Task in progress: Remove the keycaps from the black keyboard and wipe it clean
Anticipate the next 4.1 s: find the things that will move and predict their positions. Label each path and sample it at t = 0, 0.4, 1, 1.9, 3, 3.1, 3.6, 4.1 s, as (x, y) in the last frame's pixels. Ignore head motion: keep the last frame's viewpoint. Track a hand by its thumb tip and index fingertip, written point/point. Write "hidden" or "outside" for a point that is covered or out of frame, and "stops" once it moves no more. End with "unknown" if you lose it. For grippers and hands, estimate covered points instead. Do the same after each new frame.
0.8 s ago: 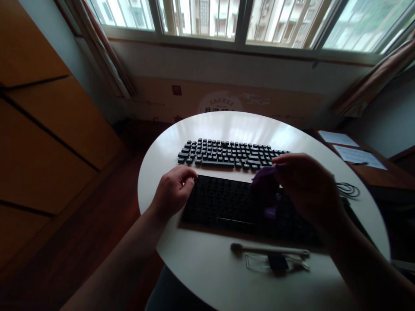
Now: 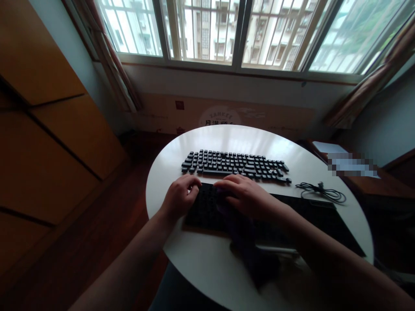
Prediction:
purple cleaning cloth: (245, 238) (246, 239) (248, 242) (246, 208) (237, 195) (236, 195) (222, 208) (221, 214)
left hand: (195, 185)/(201, 187) (205, 194)/(210, 188) (208, 196)/(211, 187) (208, 196)/(211, 187) (207, 196)/(211, 188) (207, 197)/(211, 188) (205, 189)/(208, 184) (204, 189)/(206, 185)
right hand: (231, 196)/(216, 187) (227, 213)/(220, 207) (229, 209)/(226, 210) (251, 181)/(250, 183) (235, 211)/(238, 219) (235, 211)/(238, 220) (225, 211)/(219, 212) (226, 217)/(220, 213)

